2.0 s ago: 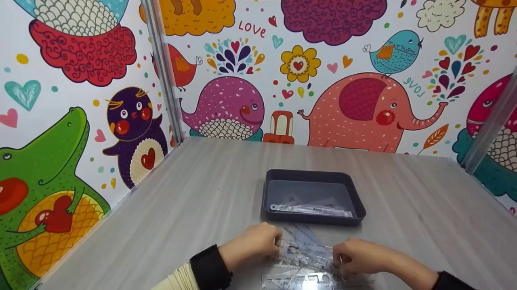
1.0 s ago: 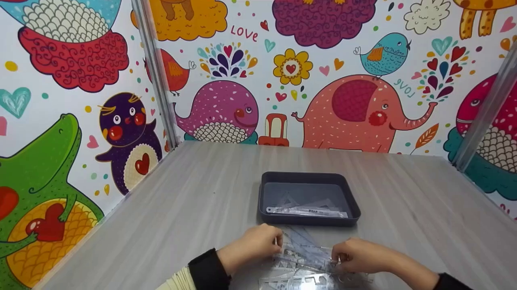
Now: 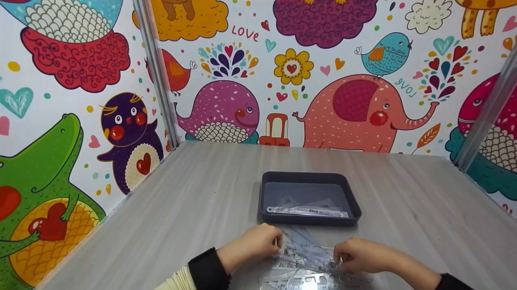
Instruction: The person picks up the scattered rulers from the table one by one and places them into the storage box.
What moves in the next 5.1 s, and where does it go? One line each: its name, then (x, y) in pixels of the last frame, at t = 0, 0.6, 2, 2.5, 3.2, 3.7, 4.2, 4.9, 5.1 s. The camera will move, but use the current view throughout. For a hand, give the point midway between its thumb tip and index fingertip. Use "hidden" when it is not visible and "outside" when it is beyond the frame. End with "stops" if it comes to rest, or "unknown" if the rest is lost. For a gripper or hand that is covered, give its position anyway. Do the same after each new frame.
clear straight ruler with dark print: (308, 252) (308, 252) (307, 212) stops
left hand: (277, 253) (278, 253) (279, 213) (275, 205) (276, 211) (275, 211) (281, 247) (279, 263) (278, 264)
right hand: (340, 269) (340, 269) (333, 219) (329, 207) (329, 214) (329, 214) (325, 251) (327, 265) (328, 264)

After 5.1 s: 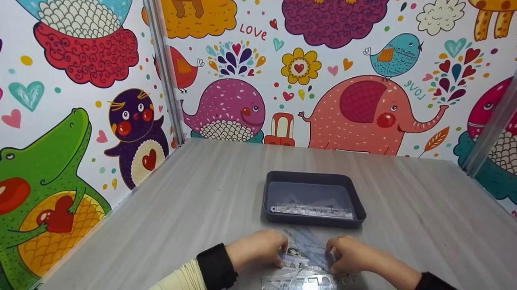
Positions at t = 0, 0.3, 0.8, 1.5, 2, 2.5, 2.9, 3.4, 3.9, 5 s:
blue-tinted set square: (309, 244) (309, 244) (309, 243) (312, 203) stops
small clear set square: hidden hidden hidden hidden (305, 256) (305, 256) (305, 256) (305, 257) (306, 258) (296, 218)
left hand: (281, 263) (281, 264) (280, 266) (279, 268) (279, 267) (279, 268) (279, 267) (280, 267) (281, 267) (274, 227)
right hand: (331, 266) (330, 264) (328, 257) (332, 214) (337, 207) (340, 212) (330, 218) (333, 232) (335, 236) (337, 240)

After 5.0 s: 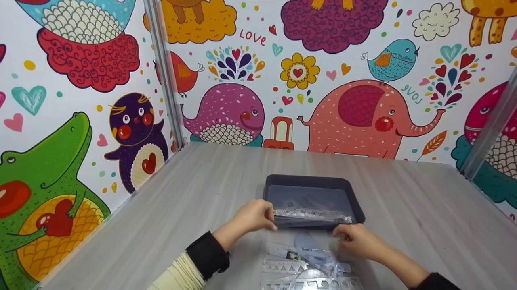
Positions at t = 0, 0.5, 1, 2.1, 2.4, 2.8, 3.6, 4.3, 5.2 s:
small clear set square: (295, 222) (291, 202) hidden (291, 203) stops
clear set square with label: (316, 255) (316, 255) (316, 255) (316, 255) (316, 255) (316, 255) (315, 253) (314, 251) (318, 220)
left hand: (273, 230) (270, 204) unknown
right hand: (336, 243) (337, 244) (339, 246) (337, 248) (337, 249) (338, 256) (335, 265) (331, 258) (334, 224)

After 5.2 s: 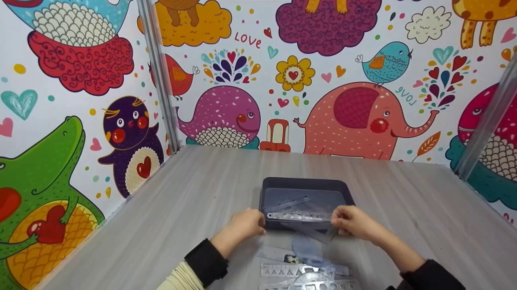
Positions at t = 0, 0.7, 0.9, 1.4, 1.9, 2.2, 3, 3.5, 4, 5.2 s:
clear set square with label: (315, 223) (313, 205) (314, 209) stops
left hand: (263, 233) (263, 234) (264, 234) (264, 236) (265, 237) (268, 244) (282, 266) (287, 279) (284, 277) (285, 269)
right hand: (331, 226) (331, 203) (333, 209) (333, 217) (338, 213) (344, 215) (343, 220) (346, 223) stops

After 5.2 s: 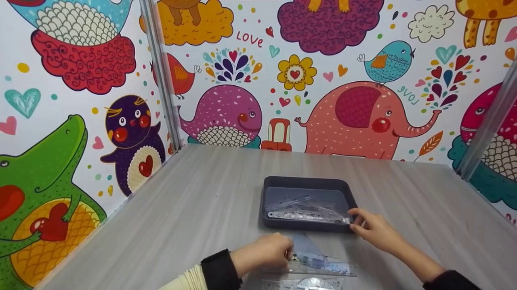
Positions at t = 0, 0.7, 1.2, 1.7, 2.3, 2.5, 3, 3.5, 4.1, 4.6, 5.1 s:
clear shape stencil ruler: (308, 266) (310, 244) (308, 203) (305, 197) (303, 203) stops
left hand: (286, 268) (288, 245) (284, 205) (284, 196) (284, 204) (282, 204) (270, 209) (256, 223) stops
right hand: (348, 224) (351, 224) (351, 225) (351, 227) (353, 228) (352, 229) (352, 229) (345, 238) (324, 266) (325, 268) (308, 259)

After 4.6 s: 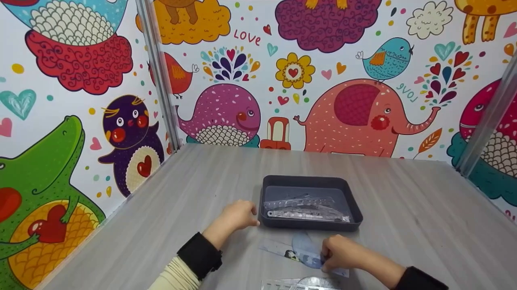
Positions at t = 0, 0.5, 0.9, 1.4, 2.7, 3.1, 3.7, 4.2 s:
blue translucent protractor: (306, 250) (305, 250) (301, 246) (313, 238) (321, 207) stops
right hand: (324, 267) (308, 258) (309, 263) (329, 238) (336, 212) (337, 212) (324, 252) (334, 277)

